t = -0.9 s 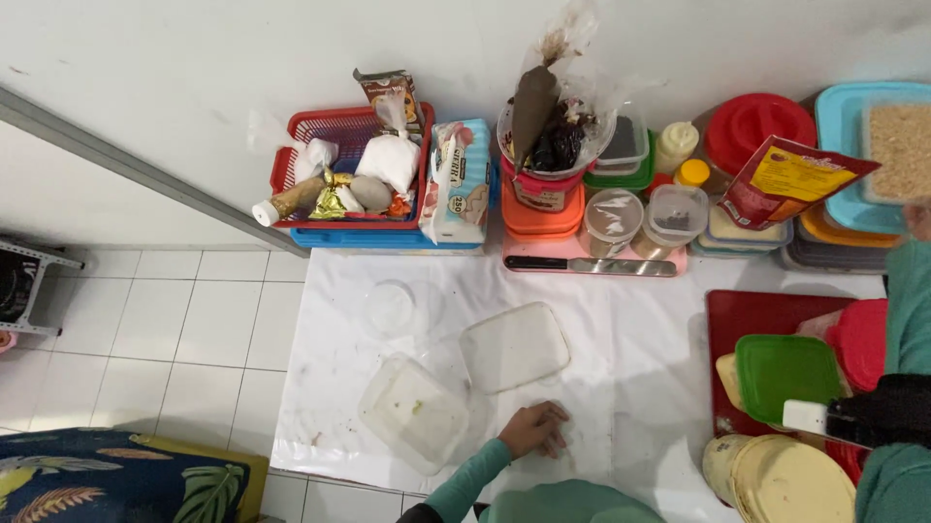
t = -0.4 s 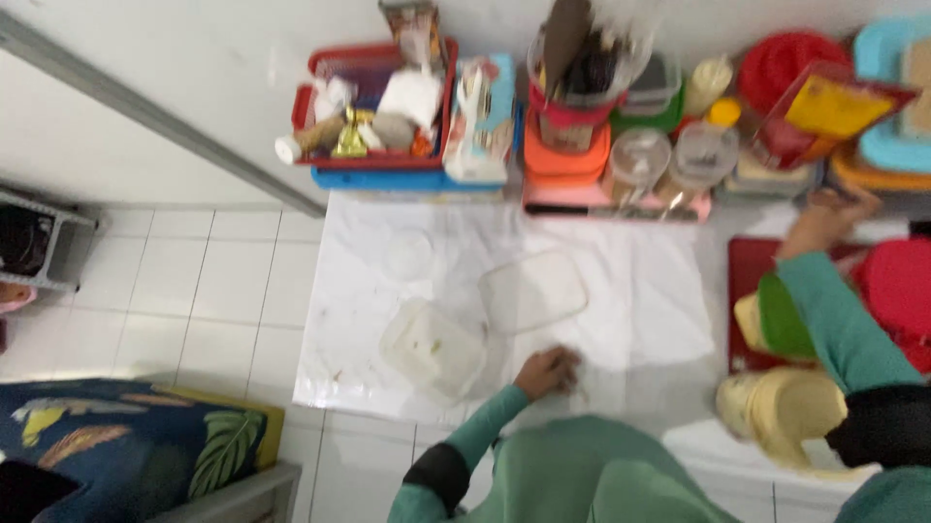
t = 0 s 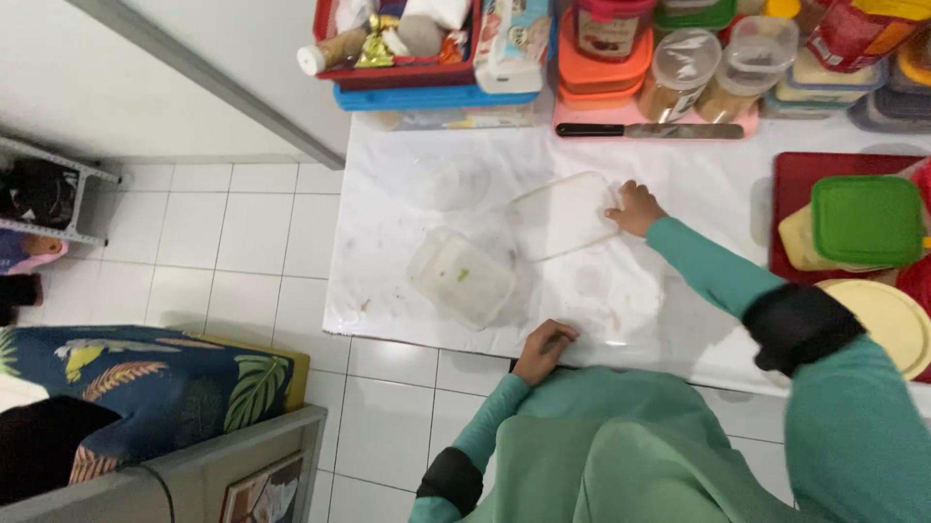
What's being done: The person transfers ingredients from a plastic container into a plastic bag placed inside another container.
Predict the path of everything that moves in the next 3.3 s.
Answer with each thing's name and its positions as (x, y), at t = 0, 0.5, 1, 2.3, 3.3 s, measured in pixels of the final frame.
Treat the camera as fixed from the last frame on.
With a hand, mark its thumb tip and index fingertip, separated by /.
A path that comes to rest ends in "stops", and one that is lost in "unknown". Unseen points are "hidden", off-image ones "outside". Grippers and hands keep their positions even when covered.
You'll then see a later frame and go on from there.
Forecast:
translucent rectangular plastic lid: (564, 216) (543, 234) (630, 266) (580, 321) (572, 316)
translucent rectangular plastic container: (463, 278) (463, 278) (509, 309) (577, 325) (572, 319)
left hand: (567, 342)/(573, 338) (436, 315)/(416, 306) (480, 309)/(474, 288) (559, 300)/(556, 268) (563, 356)/(586, 338)
right hand: (604, 215)/(618, 188) (597, 229)/(607, 227) (700, 221)/(696, 216) (619, 264)/(613, 257) (633, 296)/(641, 291)

